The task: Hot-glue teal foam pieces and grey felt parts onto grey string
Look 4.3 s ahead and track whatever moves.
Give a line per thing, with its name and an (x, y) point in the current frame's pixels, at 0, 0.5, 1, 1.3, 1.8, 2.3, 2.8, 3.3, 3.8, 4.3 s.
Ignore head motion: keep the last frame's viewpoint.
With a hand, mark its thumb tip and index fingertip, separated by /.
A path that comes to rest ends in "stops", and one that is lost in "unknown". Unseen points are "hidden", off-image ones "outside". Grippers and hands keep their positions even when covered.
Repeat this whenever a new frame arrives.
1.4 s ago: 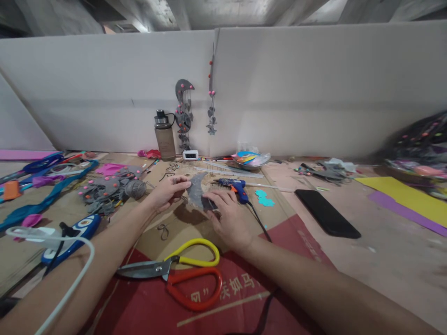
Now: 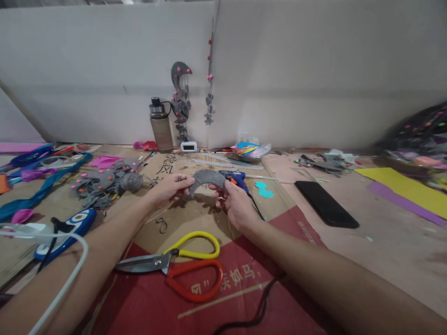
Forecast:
grey felt crescent: (208, 177) (205, 185) (200, 177) (199, 184) (204, 186) (208, 183) (206, 184) (205, 183) (206, 181) (195, 185)
left hand: (197, 179)/(189, 187) (197, 177)/(195, 184) (198, 181)/(192, 181) (198, 182)/(193, 182) (201, 183)/(201, 185) (201, 182)/(198, 193) (200, 188)/(195, 191) (198, 183)/(193, 188) (196, 179)/(194, 184) (192, 176)/(188, 184)
right hand: (225, 180)/(216, 182) (212, 196)/(202, 184) (208, 198)/(203, 188) (214, 190)/(210, 188) (219, 183)/(215, 185) (223, 182)/(221, 182) (222, 183)/(220, 183) (221, 184)/(219, 182) (221, 184)/(222, 179) (210, 200)/(205, 198)

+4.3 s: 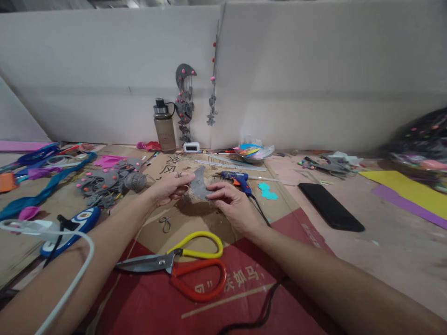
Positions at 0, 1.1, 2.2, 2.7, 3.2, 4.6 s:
grey felt crescent: (198, 185) (199, 188) (200, 186) (200, 187) (201, 192) (207, 197)
left hand: (196, 176)/(191, 184) (197, 185)/(199, 180) (197, 179)/(196, 183) (197, 180)/(194, 183) (197, 193)/(199, 188) (187, 175)/(185, 179)
right hand: (214, 200)/(209, 198) (222, 199)/(220, 182) (215, 196)/(217, 184) (223, 184)/(221, 183) (224, 199)/(213, 199) (243, 177)/(238, 178)

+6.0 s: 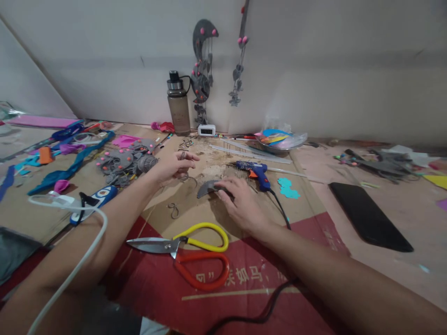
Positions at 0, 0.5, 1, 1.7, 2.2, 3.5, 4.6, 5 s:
grey felt crescent: (207, 187) (220, 189) (220, 189) (220, 189) (220, 189) (220, 189) (218, 182) (215, 175)
grey string: (178, 194) (186, 194) (189, 195) (192, 193) (192, 191) (182, 176) (203, 183) (221, 177)
left hand: (197, 165)/(199, 160) (204, 179)/(215, 164) (206, 181)/(216, 163) (219, 175)/(214, 181) (217, 169)/(212, 177) (159, 129)/(149, 134) (205, 184)/(202, 180) (204, 179)/(202, 175)
right hand: (220, 190)/(213, 186) (222, 177)/(218, 172) (197, 165)/(198, 170) (217, 172)/(215, 172) (217, 170)/(219, 173) (242, 147)/(244, 156) (223, 171)/(223, 174) (224, 162)/(224, 166)

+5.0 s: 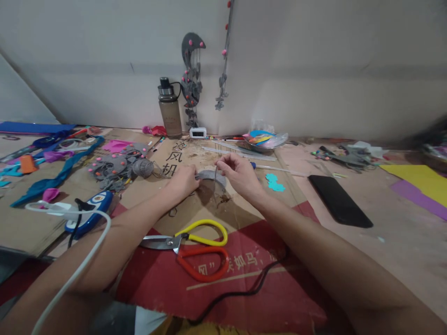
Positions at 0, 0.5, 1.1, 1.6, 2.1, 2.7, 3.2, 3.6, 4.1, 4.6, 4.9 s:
grey felt crescent: (210, 175) (209, 176) (209, 176) (209, 176) (210, 175) (201, 176) (200, 176) (211, 176) stops
grey string: (215, 177) (195, 184) (195, 185) (198, 192) (195, 199) (186, 202) stops
blue hot glue gun: (251, 166) (251, 166) (251, 166) (251, 166) (251, 166) (251, 166) (251, 166) (233, 165) (243, 168) (248, 154) (229, 157)
left hand: (199, 180)/(197, 177) (205, 168)/(205, 169) (193, 184)/(187, 193) (211, 166)/(216, 177) (211, 189)/(206, 193) (194, 196)/(189, 199) stops
right hand: (218, 162)/(218, 166) (213, 164)/(214, 168) (217, 157)/(223, 164) (212, 165)/(215, 169) (213, 168)/(213, 172) (201, 171)/(200, 173) (202, 172)/(202, 174) (233, 157)/(233, 157) (246, 176)/(253, 177) (244, 170)/(246, 166) (230, 175)/(231, 163)

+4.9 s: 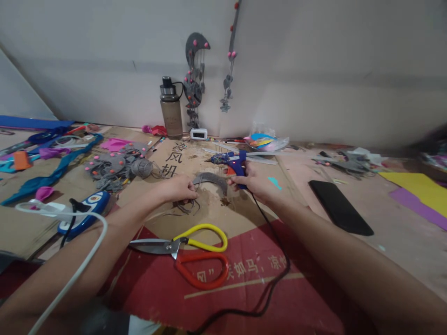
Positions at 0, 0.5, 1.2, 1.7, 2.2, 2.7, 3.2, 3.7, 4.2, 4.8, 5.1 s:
blue hot glue gun: (234, 161) (237, 161) (230, 169) stops
left hand: (196, 197)/(191, 201) (197, 197)/(193, 199) (199, 197)/(193, 199) (198, 197)/(193, 199) (197, 197)/(193, 199) (196, 197)/(194, 199) (201, 195)/(193, 199) (205, 185)/(197, 188) (204, 183)/(198, 186) (199, 180)/(197, 183) (199, 182)/(197, 185)
right hand: (231, 178)/(232, 166) (231, 175)/(230, 172) (228, 182)/(229, 182) (227, 183)/(230, 183) (227, 182)/(230, 182) (228, 181)/(229, 180) (228, 182)/(228, 181) stops

